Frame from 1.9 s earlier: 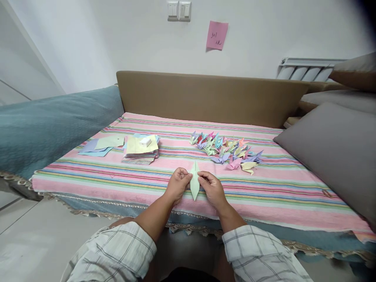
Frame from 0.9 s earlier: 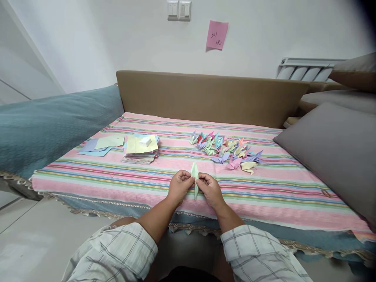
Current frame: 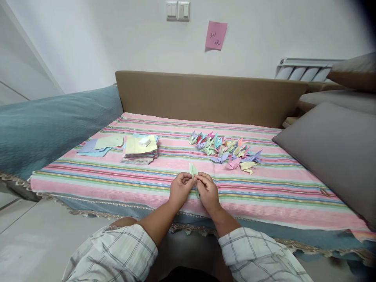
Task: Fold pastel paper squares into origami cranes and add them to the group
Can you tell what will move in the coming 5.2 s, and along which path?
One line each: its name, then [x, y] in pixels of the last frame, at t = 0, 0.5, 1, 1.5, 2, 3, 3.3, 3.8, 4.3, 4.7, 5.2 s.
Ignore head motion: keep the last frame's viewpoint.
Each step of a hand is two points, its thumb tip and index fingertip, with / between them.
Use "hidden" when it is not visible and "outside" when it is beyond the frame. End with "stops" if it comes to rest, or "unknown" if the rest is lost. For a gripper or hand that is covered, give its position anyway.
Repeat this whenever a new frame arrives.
light green origami crane: [194, 175] [194, 184] [196, 180] [195, 173] [194, 173] [192, 175] [192, 175] [197, 175] stops
right hand: [197, 181]/[193, 176] [198, 183]/[193, 177] [198, 182]/[196, 178] [197, 179]/[197, 178] [196, 180]/[199, 175] [197, 182]/[196, 179] [195, 182]/[196, 178] [200, 179]/[203, 179] [196, 183]/[197, 179] [198, 181]/[200, 174] [199, 181]/[199, 178]

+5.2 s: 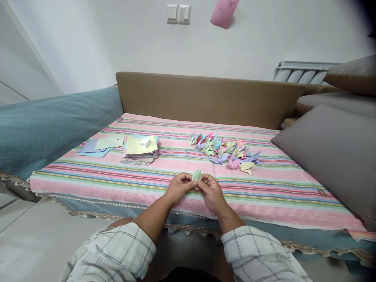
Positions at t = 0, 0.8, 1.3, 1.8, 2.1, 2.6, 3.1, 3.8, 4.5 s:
light green origami crane: [197, 176] [197, 183] [197, 183] [197, 184] [196, 184] [196, 184] [196, 185] [196, 184] [194, 183]
left hand: [199, 183]/[194, 180] [198, 184]/[196, 186] [198, 184]/[196, 187] [198, 185]/[195, 187] [198, 186]/[194, 187] [198, 187]/[194, 189] [199, 188]/[193, 190] [200, 186]/[197, 183] [197, 183]/[195, 183]

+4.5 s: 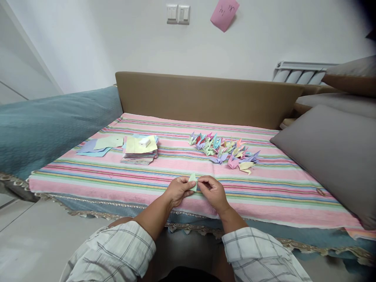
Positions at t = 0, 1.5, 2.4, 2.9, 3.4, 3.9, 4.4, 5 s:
light green origami crane: [193, 183] [197, 174] [201, 180] [198, 180] [197, 181] [196, 182] [196, 178] [196, 178]
left hand: [197, 182]/[194, 182] [196, 180]/[193, 176] [199, 185]/[195, 181] [195, 178]/[191, 184] [197, 179]/[193, 180] [196, 177]/[191, 183] [192, 175]/[192, 177] [192, 175]/[189, 178]
right hand: [200, 184]/[197, 182] [196, 181]/[198, 184] [202, 180]/[202, 181] [200, 179]/[200, 179] [200, 179]/[198, 178] [199, 179]/[198, 179] [203, 176]/[203, 176] [202, 176]/[203, 177]

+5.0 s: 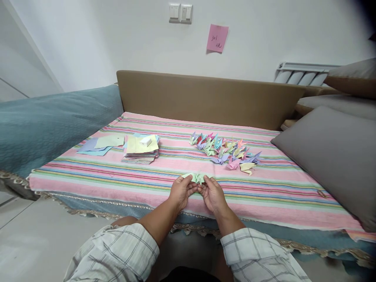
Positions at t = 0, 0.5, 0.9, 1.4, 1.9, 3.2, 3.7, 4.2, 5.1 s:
light green origami crane: [197, 179] [197, 177] [195, 177] [200, 174] hidden [244, 163] stops
left hand: [193, 175]/[190, 178] [193, 175]/[189, 178] [192, 173]/[188, 178] [194, 174]/[192, 178] [190, 169]/[192, 173] [190, 186]/[186, 189] [184, 181]/[183, 170] [183, 181]/[181, 163] [183, 181]/[182, 164]
right hand: [204, 176]/[205, 178] [207, 175]/[209, 175] [202, 180]/[204, 178] [204, 177]/[203, 176] [248, 154]/[246, 156] [199, 183]/[202, 189] [201, 180]/[202, 175] [200, 181]/[205, 165] [200, 181]/[203, 166]

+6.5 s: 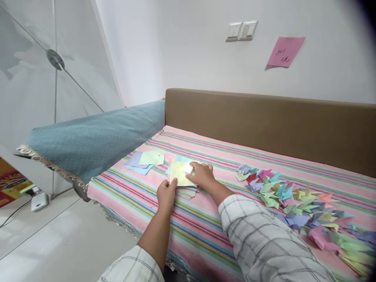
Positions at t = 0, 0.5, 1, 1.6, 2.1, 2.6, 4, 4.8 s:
small white box: [189, 168] [218, 184] [217, 196] stops
yellow-topped bunch of pastel paper squares: [182, 173] [184, 172] [184, 174] [187, 162] [186, 168] [189, 157] [191, 155] [188, 160]
light green paper square: hidden hidden hidden hidden hidden hidden [184, 170] [165, 161]
left hand: [175, 178]/[172, 188] [172, 178]/[166, 188] [173, 177]/[171, 186] [171, 177]/[168, 186] [172, 179]/[169, 183] [173, 179]/[168, 180] [174, 179]/[177, 177] unknown
right hand: [187, 175]/[189, 165] [217, 188]/[221, 177] [195, 192]/[190, 184] [191, 173]/[187, 168] [188, 186]/[186, 176] [199, 164]/[194, 159] [201, 162]/[200, 151] [195, 170]/[188, 161]

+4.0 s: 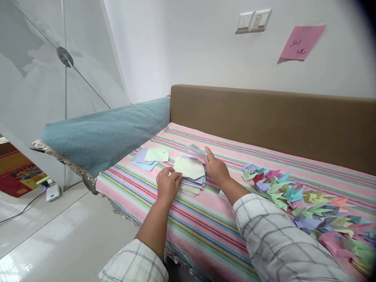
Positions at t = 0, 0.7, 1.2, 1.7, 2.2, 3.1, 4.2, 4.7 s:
yellow-topped bunch of pastel paper squares: [196, 153] [193, 157] [198, 155] [195, 156] [196, 156] [195, 160] [202, 151] [196, 158]
light green paper square: [189, 168] [170, 159] [158, 153] stops
lavender paper square: hidden [188, 168] [188, 168] [189, 165] [153, 157] [150, 156] [142, 161] [142, 161]
right hand: [206, 160]/[205, 148] [200, 168]/[193, 158] [204, 165]/[197, 162] [202, 166]/[195, 163] [201, 167]/[195, 163] [197, 173]/[193, 168] [206, 159]/[207, 168] [199, 165]/[201, 172]

